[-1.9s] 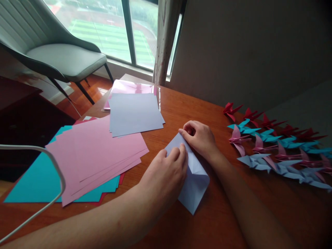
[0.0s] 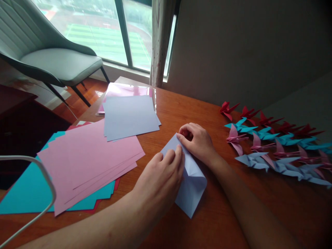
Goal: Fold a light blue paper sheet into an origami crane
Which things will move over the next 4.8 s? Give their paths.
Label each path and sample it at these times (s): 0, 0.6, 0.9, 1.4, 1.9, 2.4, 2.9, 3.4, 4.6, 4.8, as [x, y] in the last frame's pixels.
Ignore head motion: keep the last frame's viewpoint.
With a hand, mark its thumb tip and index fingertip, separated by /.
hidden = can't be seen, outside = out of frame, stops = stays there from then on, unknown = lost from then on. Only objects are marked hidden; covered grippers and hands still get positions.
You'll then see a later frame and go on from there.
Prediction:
left hand: [181, 173]/[184, 157] [181, 173]/[184, 156] [181, 173]/[185, 155] [181, 173]/[184, 156] [180, 174]/[184, 156] [183, 172]/[185, 154] [182, 173]/[185, 154] [181, 174]/[184, 157] [180, 169]/[184, 155] [178, 162]/[180, 150]
right hand: [179, 134]/[181, 136] [180, 134]/[181, 136] [179, 131]/[181, 134] [180, 129]/[181, 133] [178, 131]/[181, 134] [183, 143]/[186, 143] [185, 150]/[191, 150] [175, 126]/[180, 129] [186, 134]/[184, 138] [202, 141]/[194, 145]

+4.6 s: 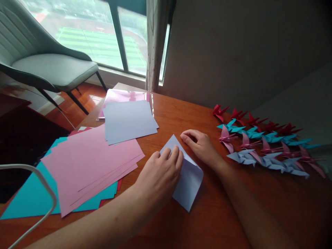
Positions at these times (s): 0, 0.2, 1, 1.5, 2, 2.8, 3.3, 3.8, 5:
light blue creased origami sheet: [183, 172] [182, 170] [182, 167] [184, 162] [187, 162] [182, 162] [183, 167] [185, 168] [192, 174]
left hand: [178, 168]/[182, 155] [176, 162]/[178, 151] [170, 154]/[170, 142] [168, 145]/[171, 134] [172, 126]/[172, 130] [182, 140]/[170, 129] [178, 149]/[179, 137] [172, 160]/[181, 143] [195, 188]/[193, 155]
right hand: [182, 136]/[181, 140] [197, 142]/[190, 145] [196, 148]/[194, 147] [195, 152]/[186, 147] [186, 156]/[184, 148] [185, 155]/[183, 146] [185, 156]/[182, 149] [188, 152]/[187, 144] [192, 150]/[187, 139]

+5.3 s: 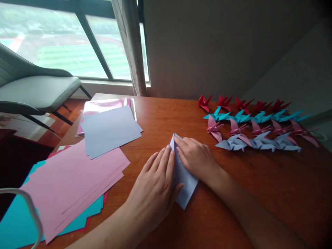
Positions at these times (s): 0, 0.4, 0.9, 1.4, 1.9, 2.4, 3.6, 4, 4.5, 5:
left hand: [181, 184]/[177, 154] [184, 187]/[178, 155] [187, 193]/[179, 157] [187, 191]/[178, 157] stops
right hand: [179, 148]/[173, 138] [180, 148]/[173, 136] [180, 149]/[173, 138] [180, 148]/[173, 136] [179, 147]/[174, 134] [180, 146]/[174, 134] [171, 144]/[171, 129] [173, 134]/[171, 123] [174, 129]/[173, 122] [171, 139]/[172, 125]

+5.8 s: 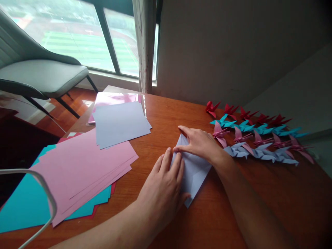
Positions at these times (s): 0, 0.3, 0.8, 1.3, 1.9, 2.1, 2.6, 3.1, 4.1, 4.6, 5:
light blue creased origami sheet: [190, 170] [191, 170] [190, 169] [185, 168] [180, 168] [181, 170] [180, 170] [179, 164] [181, 200] [185, 204] [184, 204]
left hand: [187, 191]/[184, 160] [189, 193]/[184, 160] [188, 191]/[184, 161] [171, 157]/[176, 156] [174, 139]/[172, 148] [170, 136]/[169, 146] [167, 134]/[167, 145] [170, 138]/[173, 147] [186, 159]/[181, 165] [186, 160]/[182, 168] [188, 160]/[184, 168]
right hand: [174, 148]/[178, 127] [172, 149]/[179, 127] [179, 134]/[178, 124] [190, 134]/[186, 128] [201, 132]/[191, 136] [202, 131]/[193, 136] [201, 134]/[196, 135] [200, 137]/[198, 134] [183, 154]/[184, 154] [184, 154]/[185, 156] [186, 152]/[186, 155]

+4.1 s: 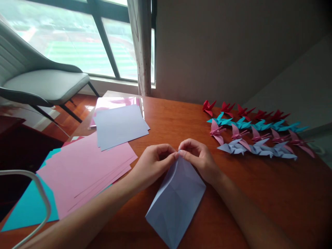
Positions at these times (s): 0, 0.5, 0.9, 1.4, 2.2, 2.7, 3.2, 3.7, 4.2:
light blue creased origami sheet: [177, 196] [181, 199] [180, 199] [180, 199] [180, 201] [180, 201] [180, 201] stops

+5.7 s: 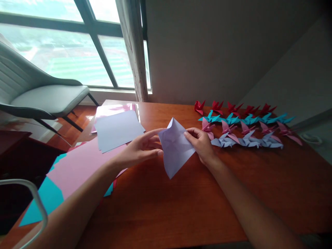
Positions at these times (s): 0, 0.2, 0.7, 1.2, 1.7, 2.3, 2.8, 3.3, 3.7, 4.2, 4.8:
light blue creased origami sheet: [175, 147] [176, 148] [174, 149] [169, 140] [169, 135] [171, 135] [172, 136] [170, 136] [169, 137] stops
left hand: [164, 152]/[170, 132] [164, 151]/[169, 132] [167, 152]/[169, 133] [161, 138]/[162, 128] [158, 136]/[160, 131] [160, 138]/[161, 135] [159, 138]/[163, 135] [159, 139]/[161, 132] [162, 143]/[162, 128] [165, 146]/[164, 131] [163, 147]/[165, 132]
right hand: [184, 133]/[183, 134] [183, 133]/[182, 135] [181, 134]/[181, 136] [189, 130]/[184, 125] [183, 138]/[181, 127] [181, 137]/[185, 134] [181, 138]/[181, 132] [178, 144]/[177, 127] [177, 144]/[176, 128] [177, 140]/[176, 132] [177, 140]/[176, 139]

